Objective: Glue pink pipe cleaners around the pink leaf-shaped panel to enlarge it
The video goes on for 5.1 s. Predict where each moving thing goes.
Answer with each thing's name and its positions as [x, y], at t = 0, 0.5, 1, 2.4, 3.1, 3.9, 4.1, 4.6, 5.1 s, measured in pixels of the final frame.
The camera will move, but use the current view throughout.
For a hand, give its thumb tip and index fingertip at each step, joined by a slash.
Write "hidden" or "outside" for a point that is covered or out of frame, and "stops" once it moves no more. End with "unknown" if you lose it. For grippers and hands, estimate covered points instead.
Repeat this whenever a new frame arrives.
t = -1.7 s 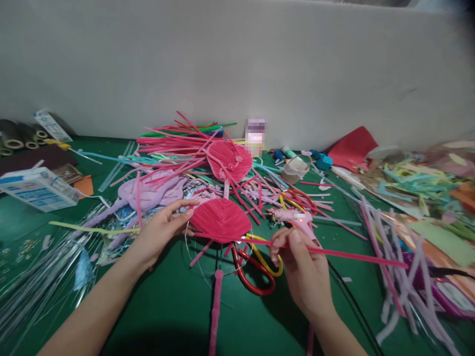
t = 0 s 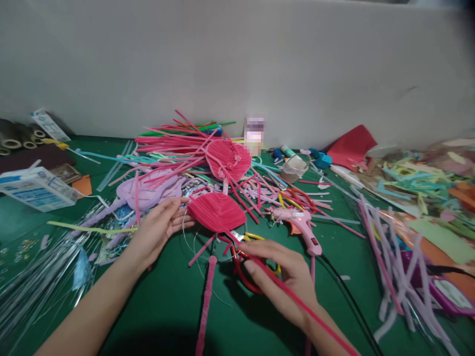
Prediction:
long deep-pink pipe cleaner: [286, 290] [223, 273] [224, 287] [249, 250] [243, 250] stops
pink hot glue gun: [298, 220] [298, 220] [296, 218] [264, 207] [243, 219] stops
left hand: [184, 201]/[189, 201] [190, 207]/[191, 204] [190, 208]/[187, 203] [198, 210]/[202, 213] [202, 210]/[206, 214] stops
right hand: [249, 264]/[239, 253] [240, 295]/[217, 280] [294, 226]/[309, 240] [254, 224]/[277, 217] [241, 233]/[255, 226] stops

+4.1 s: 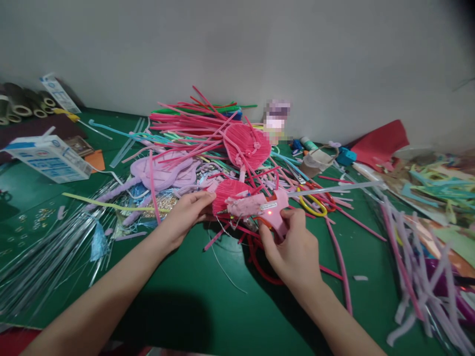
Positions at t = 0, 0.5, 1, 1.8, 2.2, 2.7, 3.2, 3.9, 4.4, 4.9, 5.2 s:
pink leaf-shaped panel on wire frame with handle: [229, 195] [230, 196] [229, 195] [230, 197] [231, 198] [234, 200] [228, 201] [229, 202] [237, 205] stops
long deep-pink pipe cleaner: [260, 237] [261, 237] [261, 238] [263, 238] [264, 237] [276, 246] [269, 251] [275, 245] [265, 229] [265, 234] [267, 234]
pink hot glue gun: [267, 208] [271, 209] [269, 208] [273, 209] [275, 210] [332, 195] [318, 201] [325, 206] stops
right hand: [263, 223]/[277, 218] [267, 225]/[281, 219] [265, 224]/[278, 219] [273, 226]/[282, 221] [276, 226]/[285, 223] [319, 208]/[337, 210] [314, 207]/[329, 215] [286, 249]/[282, 254] [267, 233]/[260, 236] [270, 237]/[267, 241] [270, 236]/[267, 243]

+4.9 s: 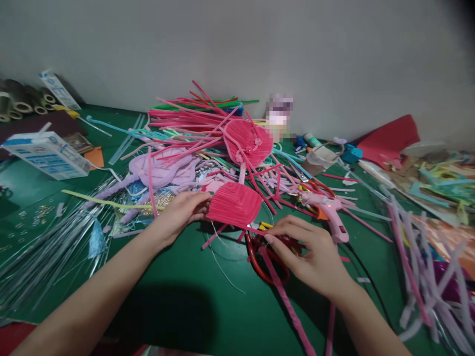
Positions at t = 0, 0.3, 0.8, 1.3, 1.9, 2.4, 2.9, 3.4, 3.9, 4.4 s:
left hand: [214, 193]/[220, 202] [214, 194]/[220, 202] [216, 196]/[221, 203] [218, 204]/[223, 202] [218, 208]/[225, 200] [217, 206]/[222, 201] [219, 210]/[223, 200] stops

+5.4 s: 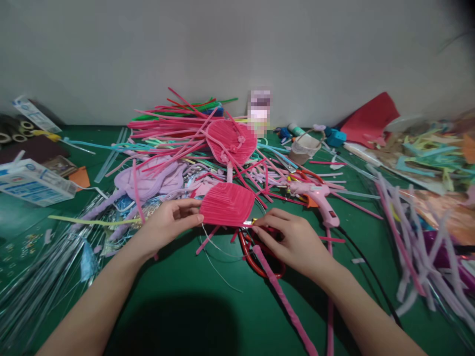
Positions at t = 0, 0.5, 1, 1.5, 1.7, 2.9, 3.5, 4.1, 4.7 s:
long deep-pink pipe cleaner: [253, 227] [253, 227] [253, 228] [253, 228] [253, 228] [257, 238] [266, 252] [268, 253] [265, 250]
pink hot glue gun: [316, 194] [316, 194] [316, 194] [316, 194] [316, 194] [316, 194] [313, 192] [279, 194] [271, 204]
left hand: [209, 216]/[211, 207] [210, 213]/[210, 205] [216, 216]/[210, 208] [211, 205]/[209, 209] [215, 209]/[210, 208] [216, 215]/[208, 194] [218, 227]/[222, 223] [217, 231]/[224, 232] [217, 229]/[219, 231]
right hand: [256, 228]/[253, 231] [257, 228]/[252, 231] [256, 228]/[252, 231] [256, 228]/[252, 231] [255, 229]/[251, 231] [265, 228]/[265, 232] [304, 202]/[321, 205] [276, 209]/[291, 198] [271, 219]/[279, 210]

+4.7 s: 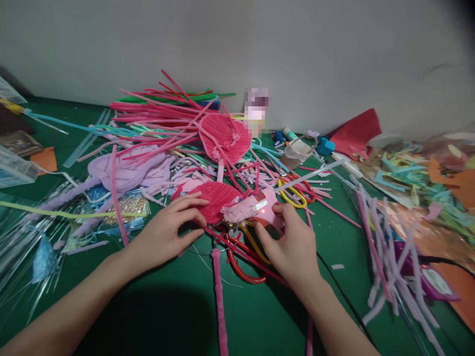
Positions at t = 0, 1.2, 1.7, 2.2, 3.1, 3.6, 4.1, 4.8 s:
long deep-pink pipe cleaner: [250, 254] [247, 258] [247, 259] [247, 258] [246, 258] [245, 254] [246, 255] [227, 243]
pink hot glue gun: [260, 207] [257, 210] [257, 211] [256, 210] [262, 208] [305, 203] [306, 207] [306, 209]
left hand: [202, 229]/[203, 231] [201, 226]/[202, 230] [201, 225]/[201, 229] [201, 223]/[201, 227] [201, 225]/[201, 229] [192, 205]/[189, 192] [189, 201]/[189, 193] [189, 198]/[189, 187]
right hand: [259, 222]/[268, 213] [261, 224]/[267, 217] [258, 224]/[267, 217] [254, 223]/[264, 218] [254, 221]/[272, 214] [298, 210]/[310, 219] [292, 216]/[318, 222] [231, 248]/[228, 247]

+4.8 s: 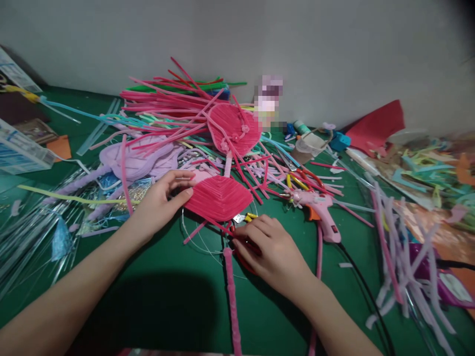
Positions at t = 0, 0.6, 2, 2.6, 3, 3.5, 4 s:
long deep-pink pipe cleaner: [233, 234] [232, 227] stops
left hand: [196, 188]/[196, 177] [197, 194]/[201, 187] [218, 221]/[216, 197] [218, 220]/[216, 199] [218, 221]/[217, 200] [219, 234]/[229, 230] [218, 233]/[230, 227]
right hand: [236, 239]/[233, 238] [246, 231]/[230, 228] stops

